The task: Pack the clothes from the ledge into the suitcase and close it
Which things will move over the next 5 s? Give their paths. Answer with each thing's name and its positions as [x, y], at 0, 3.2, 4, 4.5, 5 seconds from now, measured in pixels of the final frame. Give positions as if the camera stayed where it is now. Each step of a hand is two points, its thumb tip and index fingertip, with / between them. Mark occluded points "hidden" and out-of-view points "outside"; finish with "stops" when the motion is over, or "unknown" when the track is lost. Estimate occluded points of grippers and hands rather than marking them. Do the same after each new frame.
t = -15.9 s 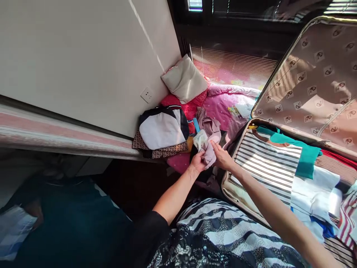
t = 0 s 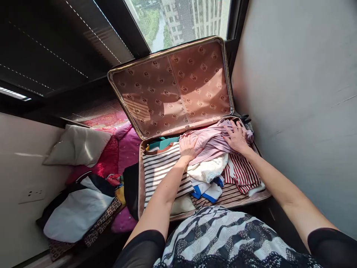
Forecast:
white and navy folded top: [77, 210] [93, 218] [74, 258] [136, 175] [165, 179]
left hand: [201, 149]/[197, 138] [96, 231]/[99, 229] unknown
right hand: [224, 137]/[225, 127] [109, 203]/[126, 181] [97, 238]/[96, 235] [156, 177]/[157, 166] unknown

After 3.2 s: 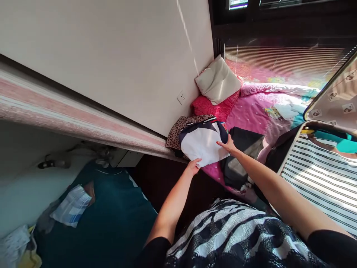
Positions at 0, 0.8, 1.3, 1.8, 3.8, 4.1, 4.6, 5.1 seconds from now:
white and navy folded top: [203, 143] [209, 167] outside [342, 189] [340, 184] stops
black folded garment: [243, 155] [243, 155] [243, 155] [243, 155] [242, 157] [265, 171] [340, 215] outside
right hand: [215, 142]/[228, 134] [225, 168]/[218, 163] outside/[356, 169] unknown

